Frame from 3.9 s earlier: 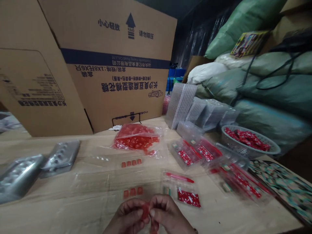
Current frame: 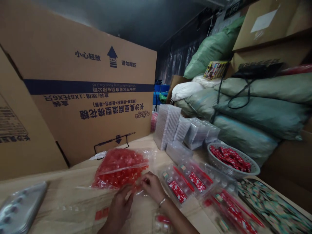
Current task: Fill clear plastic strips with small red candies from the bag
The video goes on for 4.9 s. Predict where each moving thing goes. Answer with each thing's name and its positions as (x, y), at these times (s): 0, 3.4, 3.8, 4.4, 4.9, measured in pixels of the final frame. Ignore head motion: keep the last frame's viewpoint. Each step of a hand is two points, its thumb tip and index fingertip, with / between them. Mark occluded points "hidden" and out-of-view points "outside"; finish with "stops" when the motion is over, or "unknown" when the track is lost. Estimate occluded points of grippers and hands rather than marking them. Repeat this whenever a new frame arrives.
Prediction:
small red candy: (136, 187) (126, 207) stops
right hand: (143, 184)/(139, 183) outside outside outside (139, 191)/(139, 190)

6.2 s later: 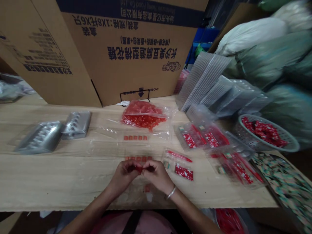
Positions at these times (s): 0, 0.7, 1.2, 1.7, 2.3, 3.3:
small red candy: hidden hidden hidden (154, 127) (152, 161) (131, 184)
left hand: (141, 171)/(142, 169) (133, 187)/(133, 193) unknown
right hand: (143, 172)/(142, 174) (138, 195)/(138, 195) (151, 142)/(148, 142) (153, 130)/(150, 128) (151, 162)/(150, 160) (133, 187)/(129, 185)

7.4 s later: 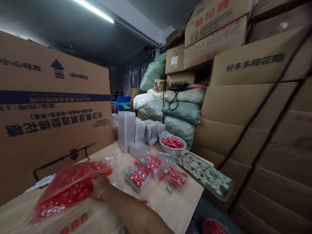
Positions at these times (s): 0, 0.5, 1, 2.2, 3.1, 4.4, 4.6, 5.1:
right hand: (93, 195)/(93, 187) (91, 200)/(95, 192) outside outside outside outside outside outside

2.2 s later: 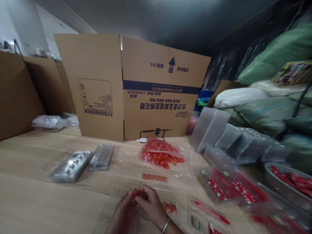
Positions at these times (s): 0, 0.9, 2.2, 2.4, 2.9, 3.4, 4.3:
small red candy: (137, 193) (128, 196) (131, 213) (131, 225) (130, 203) (133, 191) hidden
small red candy: hidden hidden hidden hidden hidden (126, 213) (113, 194)
left hand: (134, 194)/(136, 194) (132, 197)/(131, 203) (132, 212)/(129, 218) (132, 222)/(129, 231) (130, 204)/(126, 217) (123, 199)/(125, 199) (112, 196)/(115, 194)
right hand: (135, 199)/(135, 197) (131, 201)/(133, 201) (134, 211)/(133, 211) (137, 223)/(136, 222) (131, 213)/(128, 207) (134, 194)/(131, 193) (131, 191)/(129, 194)

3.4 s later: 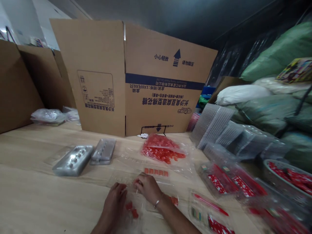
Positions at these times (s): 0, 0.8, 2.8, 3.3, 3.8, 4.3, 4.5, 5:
small red candy: (129, 206) (116, 188) (124, 229) (123, 229) (126, 200) (128, 182) stops
left hand: (126, 192)/(128, 192) (115, 190)/(118, 187) unknown
right hand: (136, 187)/(134, 187) (133, 185)/(131, 187) outside/(123, 233) (130, 231)/(126, 231) (125, 227)/(121, 215) (127, 184)/(126, 185) (126, 186)/(125, 186) (124, 205)/(121, 208)

